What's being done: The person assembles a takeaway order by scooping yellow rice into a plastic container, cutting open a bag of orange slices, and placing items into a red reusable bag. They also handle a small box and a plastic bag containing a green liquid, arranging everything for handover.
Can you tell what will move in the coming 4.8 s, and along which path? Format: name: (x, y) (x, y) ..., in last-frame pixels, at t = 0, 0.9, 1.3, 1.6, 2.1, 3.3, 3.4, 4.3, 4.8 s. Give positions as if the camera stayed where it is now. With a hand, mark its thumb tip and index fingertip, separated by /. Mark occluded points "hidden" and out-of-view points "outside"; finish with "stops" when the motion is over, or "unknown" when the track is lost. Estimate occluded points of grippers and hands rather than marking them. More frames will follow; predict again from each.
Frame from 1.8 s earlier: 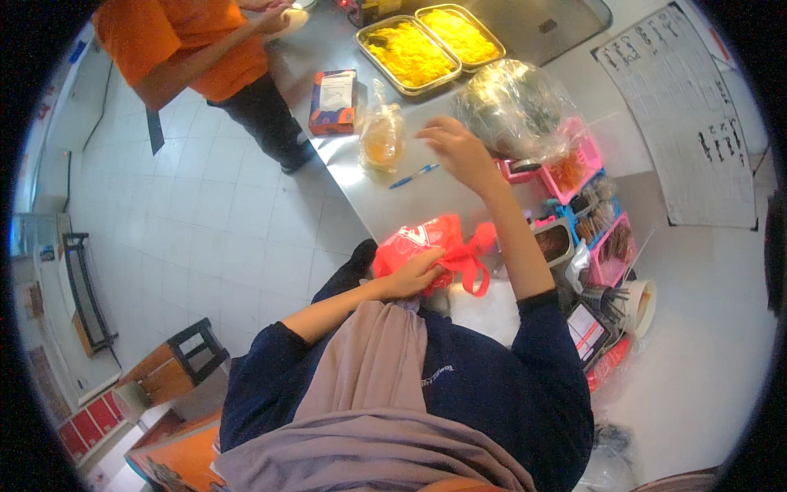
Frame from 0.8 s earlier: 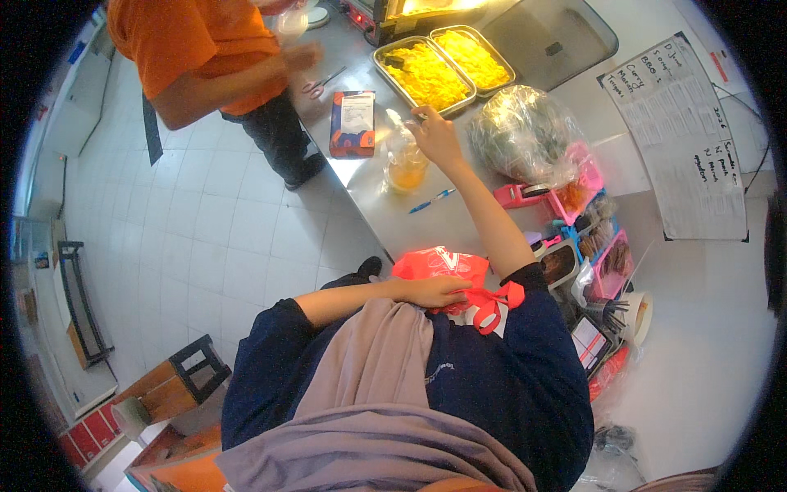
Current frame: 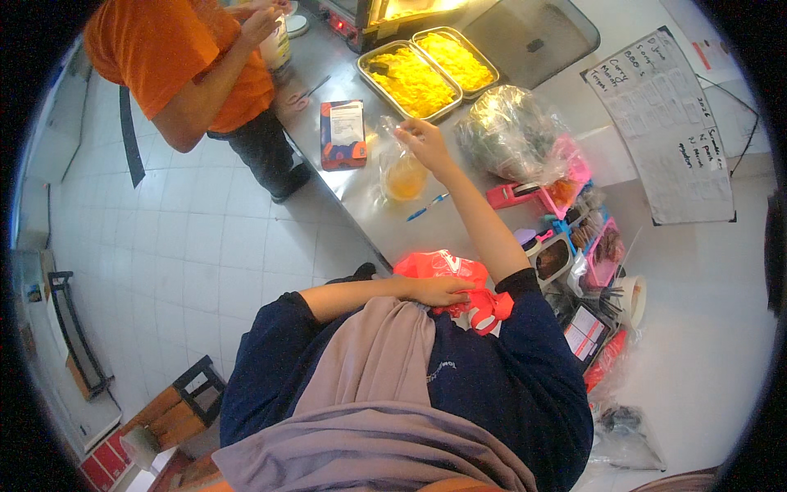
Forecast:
red reusable bag: (445, 274) (430, 250) (436, 257) (428, 251) (423, 252) (438, 249) (436, 248) (433, 251) (441, 258)
cup of yellow drink in a clear plastic bag: (403, 172) (502, 254) (496, 296) (470, 302) (480, 289) (459, 274) (457, 271) (454, 270) (464, 273)
left hand: (466, 301)/(473, 295) (426, 245)/(433, 236) (450, 232)/(450, 231) (444, 229)/(444, 229) (436, 228)/(435, 233) (444, 214)/(442, 222) (440, 212)/(438, 220) (432, 209)/(438, 217) (439, 215)/(447, 223)
right hand: (396, 130)/(397, 132) (514, 229)/(524, 213) (519, 274)/(532, 253) (467, 252)/(479, 214) (446, 243)/(461, 199) (548, 306)/(548, 305) (553, 309)/(553, 307) (558, 324)/(568, 321) (565, 309)/(569, 308)

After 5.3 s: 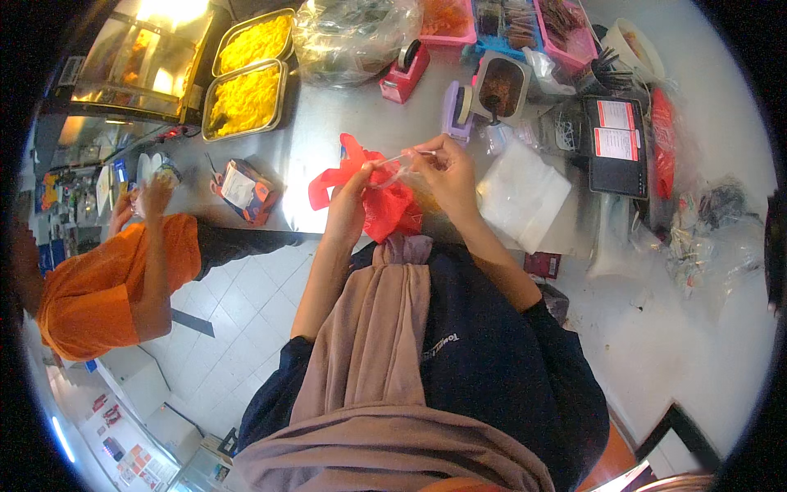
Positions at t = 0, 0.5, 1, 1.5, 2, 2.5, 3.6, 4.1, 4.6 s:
red reusable bag: (384, 200) (370, 201) (370, 204) (374, 205) (367, 198) (366, 196) (371, 199) (377, 200) (379, 203)
cup of yellow drink in a clear plastic bag: (422, 191) (441, 193) (441, 190) (451, 191) (445, 189) (441, 185) (435, 177) (441, 186) (443, 184)
thin white twist tie: (393, 159) (388, 172) (388, 178) (378, 165) (375, 165) (372, 161) (391, 171) (393, 168) (396, 164)
left hand: (366, 167)/(380, 164) (369, 169)/(382, 167) (375, 185)/(375, 175) (374, 169)/(368, 174) (368, 160)/(365, 164) (367, 160)/(362, 163) (382, 180)/(380, 170) stops
right hand: (410, 154)/(415, 154) (392, 176)/(400, 178) (389, 182)/(388, 175) (384, 169)/(384, 164) (387, 178)/(386, 169) (377, 174)/(377, 167) (395, 178)/(399, 175) (400, 176)/(399, 170) (398, 175)/(405, 170)

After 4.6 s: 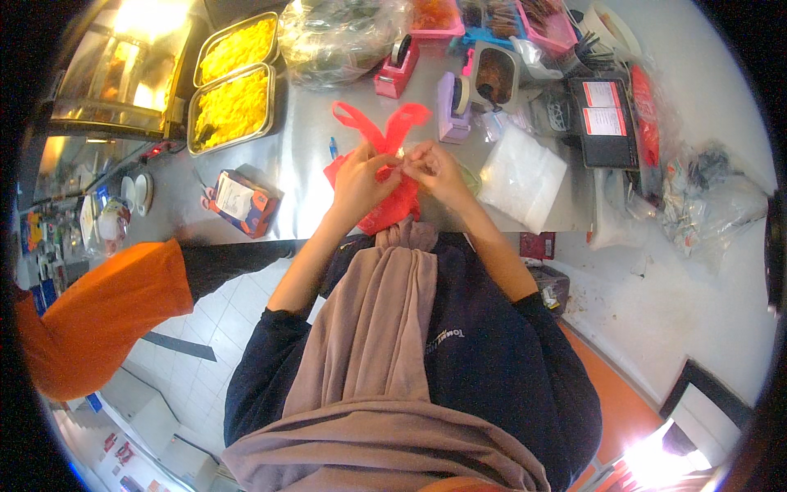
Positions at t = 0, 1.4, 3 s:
red reusable bag: (389, 199) (375, 192) (367, 182)
cup of yellow drink in a clear plastic bag: (451, 173) (423, 175) (407, 194)
left hand: (395, 175)/(390, 163) (361, 140)/(366, 159) (353, 186)/(359, 187)
right hand: (404, 169)/(411, 163) (460, 125)/(469, 121) (372, 113)/(379, 94)

